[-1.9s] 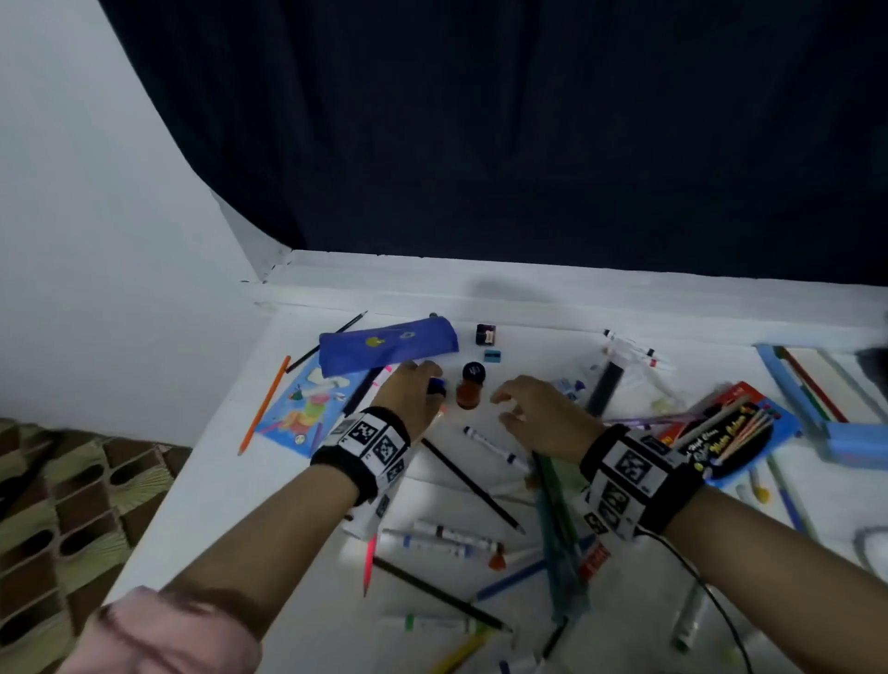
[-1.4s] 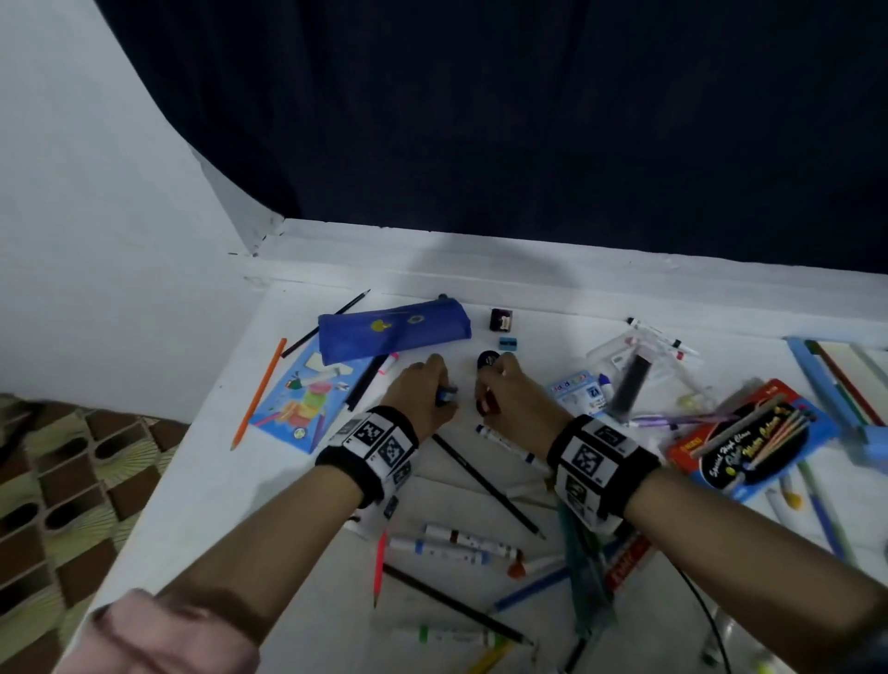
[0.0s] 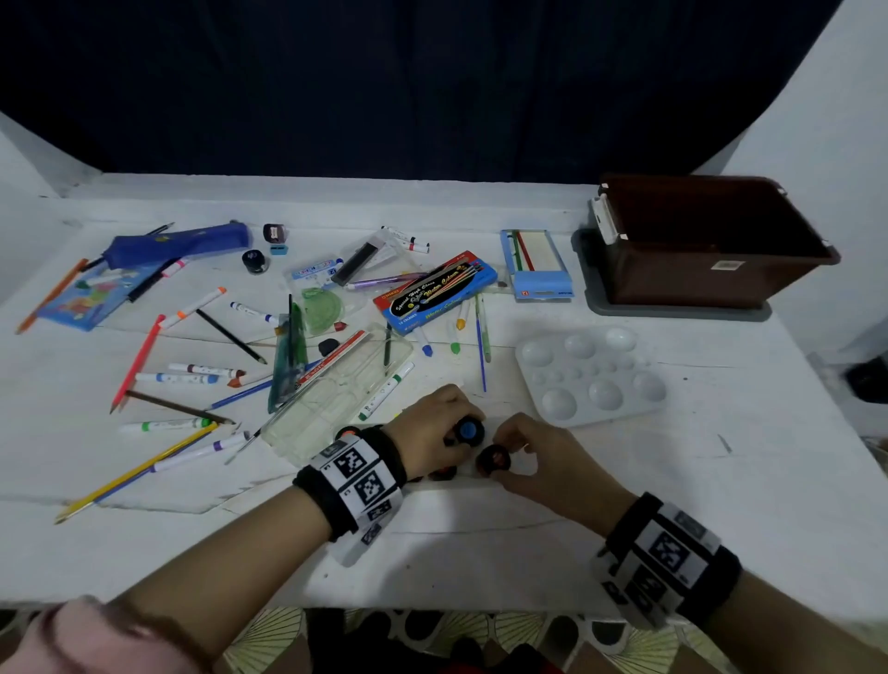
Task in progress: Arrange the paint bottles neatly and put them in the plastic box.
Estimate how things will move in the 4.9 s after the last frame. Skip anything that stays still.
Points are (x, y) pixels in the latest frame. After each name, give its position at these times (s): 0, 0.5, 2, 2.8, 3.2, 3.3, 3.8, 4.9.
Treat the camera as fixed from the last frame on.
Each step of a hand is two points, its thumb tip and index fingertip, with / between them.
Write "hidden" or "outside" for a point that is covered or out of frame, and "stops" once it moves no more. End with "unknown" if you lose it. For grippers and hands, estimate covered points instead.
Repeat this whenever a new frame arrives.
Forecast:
orange-brown paint bottle: (494, 460) (472, 463) (462, 473) stops
dark navy paint bottle: (254, 260) (254, 260) (254, 260) (254, 260) (253, 273) (259, 282) (314, 300) (520, 443)
purple paint bottle: (273, 233) (273, 233) (273, 233) (273, 233) (273, 233) (273, 233) (276, 231) (491, 422)
blue zippered pencil pouch: (178, 245) (178, 245) (178, 245) (178, 245) (185, 239) (184, 231) (186, 271) (186, 271)
left hand: (470, 446)/(482, 415) (468, 441)/(483, 416) (438, 408)/(451, 384) (150, 291)/(165, 294) (133, 241)/(143, 238) (119, 227)/(135, 227) (259, 231)/(272, 217) (489, 436)/(498, 409)
right hand: (495, 476)/(497, 450) (476, 477)/(476, 461) (451, 418)/(463, 415) (250, 267)/(248, 259) (239, 270)/(239, 267) (245, 278)/(245, 276) (297, 300)/(296, 294) (512, 460)/(514, 432)

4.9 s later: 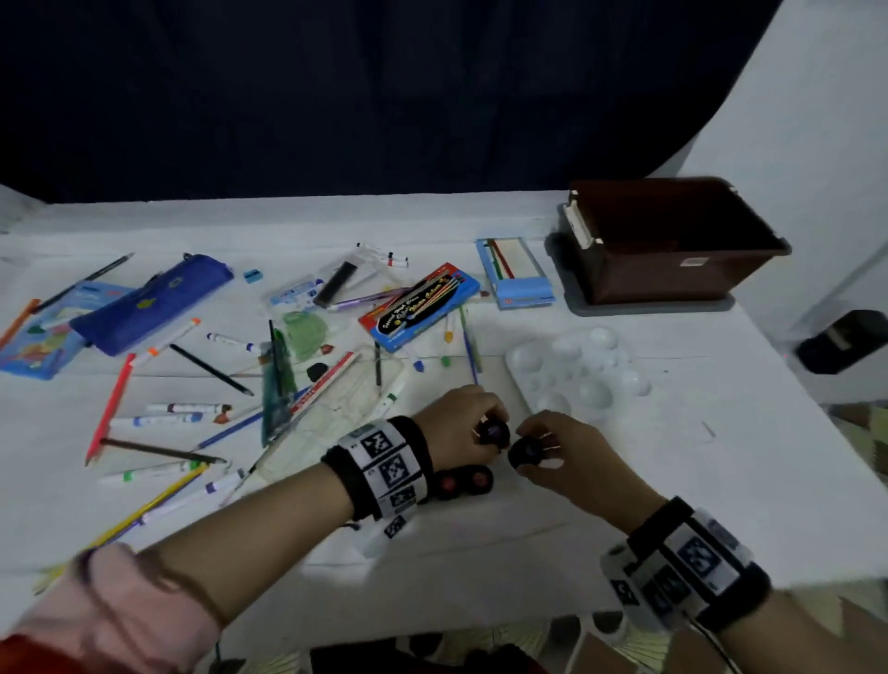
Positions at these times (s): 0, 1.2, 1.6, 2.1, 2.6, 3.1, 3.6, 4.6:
dark navy paint bottle: (524, 452) (507, 475) (508, 475) (509, 473) (509, 473) (509, 473) (509, 473) hidden
clear plastic paint case lid: (330, 414) (330, 414) (330, 414) (330, 414) (326, 421) (418, 442) (429, 467) (433, 468)
clear paint case with paint bottles: (445, 484) (445, 484) (445, 484) (445, 484) (445, 484) (445, 484) (427, 471) (430, 473)
left hand: (494, 449)/(499, 420) (498, 444)/(511, 429) (504, 445)/(513, 430) (412, 422)/(413, 405) (305, 474)/(264, 455) (367, 502)/(325, 415) (369, 524)/(353, 432) (361, 482)/(325, 485)
right hand: (519, 470)/(518, 442) (514, 477)/(503, 469) (514, 476)/(505, 471) (494, 422)/(496, 426) (380, 366)/(381, 357) (493, 423)/(509, 413) (499, 459)/(508, 435) (499, 466)/(520, 466)

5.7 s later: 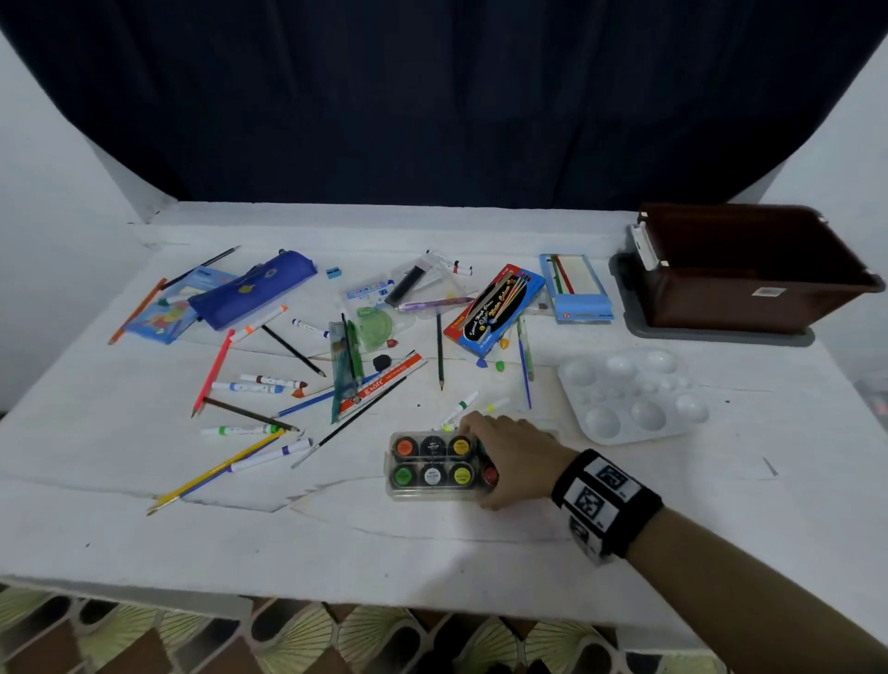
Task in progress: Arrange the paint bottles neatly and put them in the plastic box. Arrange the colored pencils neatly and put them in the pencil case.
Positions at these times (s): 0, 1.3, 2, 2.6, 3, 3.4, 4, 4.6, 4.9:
light blue pencil tray: (576, 286) (576, 286) (576, 286) (576, 286) (576, 286) (576, 286) (586, 303) (598, 324) (475, 415)
red colored pencil: (565, 274) (565, 274) (565, 274) (565, 274) (565, 274) (565, 274) (565, 274) (576, 320) (460, 431)
green colored pencil: (558, 275) (558, 275) (558, 275) (558, 275) (558, 275) (558, 275) (558, 275) (566, 323) (455, 436)

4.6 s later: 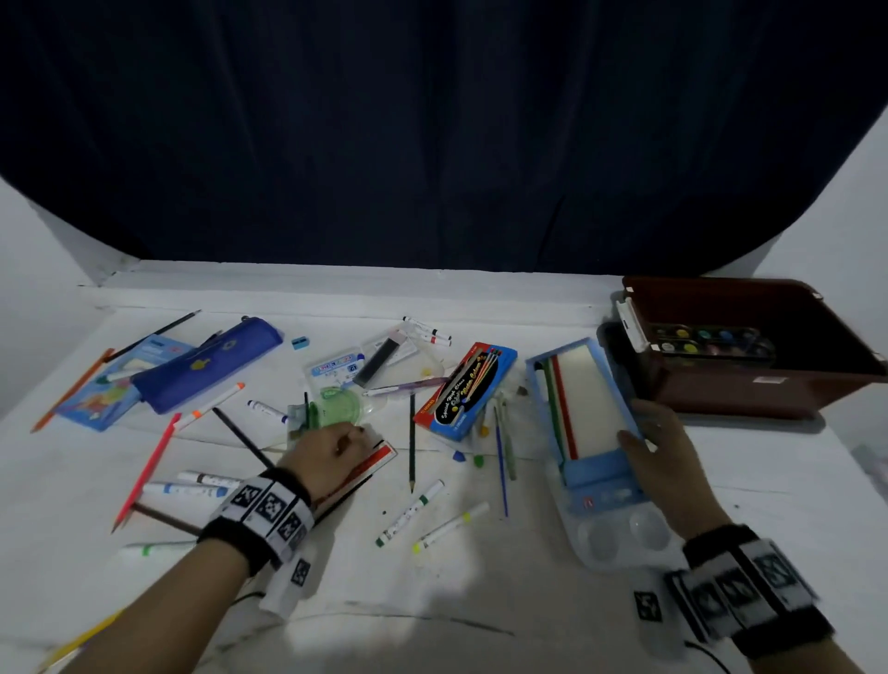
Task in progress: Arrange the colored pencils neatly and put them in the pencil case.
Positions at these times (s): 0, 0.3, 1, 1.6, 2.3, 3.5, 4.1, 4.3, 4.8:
light blue pencil tray: (588, 421) (450, 541) (348, 603) (358, 593) (402, 605) (442, 629) (433, 628) stops
blue neon colored pencil box sleeve: (118, 384) (118, 384) (151, 373) (119, 309) (262, 522) (242, 543) stops
red colored pencil: (563, 407) (432, 550) (344, 626) (359, 615) (372, 615) (445, 625) (443, 628) (432, 650) (423, 660)
green colored pencil: (552, 411) (425, 558) (332, 635) (342, 622) (367, 628) (438, 637) (434, 646) (416, 662) hidden
left hand: (365, 440)/(366, 448) (253, 414)/(249, 421) (134, 417)/(98, 400) (77, 372)/(51, 314) (206, 614)/(216, 530) (368, 624)/(380, 603) outside/(392, 604) outside/(378, 642) outside
right hand: (623, 429)/(629, 403) (486, 514)/(467, 497) (359, 561)/(340, 551) (372, 559)/(347, 550) (355, 663)/(376, 627) outside/(495, 629) outside/(473, 655) outside/(475, 672) outside

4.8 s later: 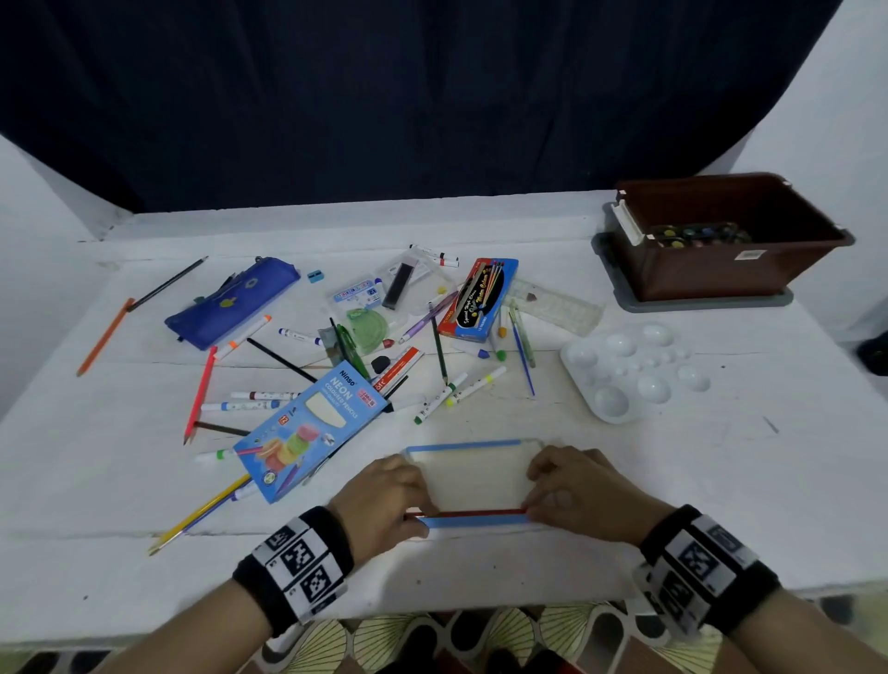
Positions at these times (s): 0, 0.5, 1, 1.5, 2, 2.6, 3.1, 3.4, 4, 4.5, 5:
light blue pencil tray: (479, 482) (479, 491) (479, 491) (479, 491) (479, 491) (509, 470) (516, 466) (508, 472) stops
blue neon colored pencil box sleeve: (311, 431) (329, 411) (194, 393) (166, 418) stops
red colored pencil: (475, 513) (498, 506) stops
yellow colored pencil: (201, 511) (201, 511) (201, 511) (246, 479) (250, 439) (413, 443) (469, 413) (485, 384) (483, 420) (502, 475) (500, 481)
blue colored pencil: (314, 413) (314, 413) (314, 413) (295, 423) (391, 372) (480, 487) (498, 496) (492, 503) (548, 482) (547, 486) (514, 490)
left hand: (433, 534)/(433, 519) (354, 444)/(319, 374) (220, 423)/(190, 373) (212, 504)/(218, 504) (221, 462)/(226, 451) (396, 437)/(418, 438) (472, 427)/(486, 417) (499, 391)/(493, 380) (501, 424)/(500, 414) (487, 461)/(493, 455) (485, 479)/(487, 467)
right hand: (527, 517)/(523, 507) (475, 387)/(466, 386) (352, 410)/(341, 423) (314, 426)/(315, 424) (390, 346)/(380, 322) (525, 479)/(520, 490) (550, 498)/(537, 484) (539, 498)/(520, 485) (599, 488)/(585, 483) (591, 493)/(578, 489) (561, 502)/(540, 491)

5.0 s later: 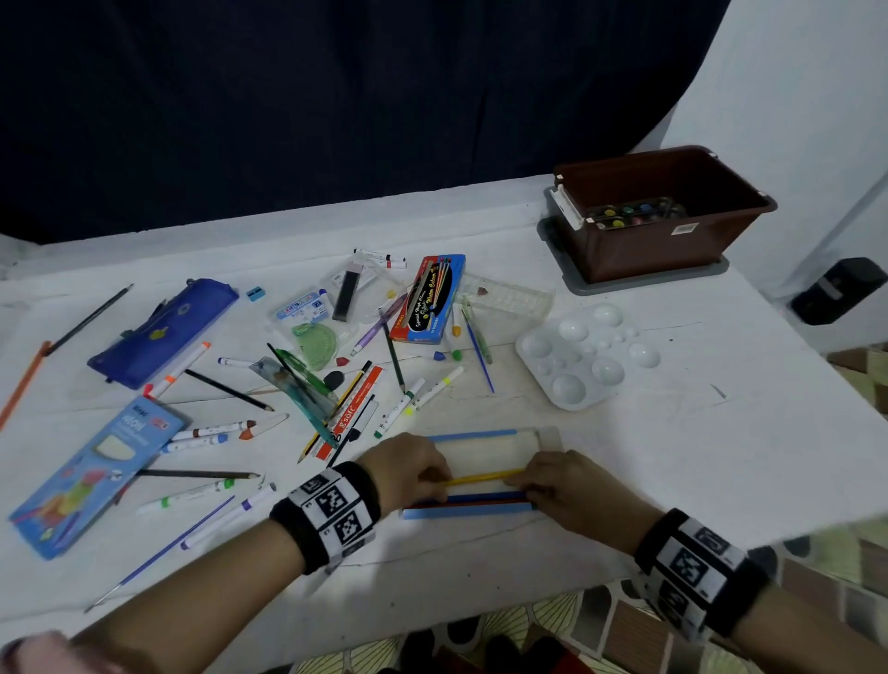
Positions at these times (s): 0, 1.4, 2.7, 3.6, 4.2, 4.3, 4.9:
brown colored pencil: (200, 474) (200, 476) (150, 413) (495, 424) (500, 470) (494, 472) (493, 481)
black colored pencil: (229, 391) (229, 391) (223, 388) (479, 479) (497, 478) (491, 481) (491, 487)
left hand: (451, 487)/(453, 473) (162, 478)/(177, 465) (144, 448)/(148, 432) (480, 439)/(486, 424) (465, 479)/(465, 465) (452, 480)/(451, 465) (447, 491)/(445, 479)
right hand: (528, 499)/(507, 491) (258, 442)/(255, 442) (253, 389)/(259, 382) (532, 470)/(527, 469) (548, 476)/(539, 456) (543, 475)/(531, 463) (552, 482)/(539, 469)

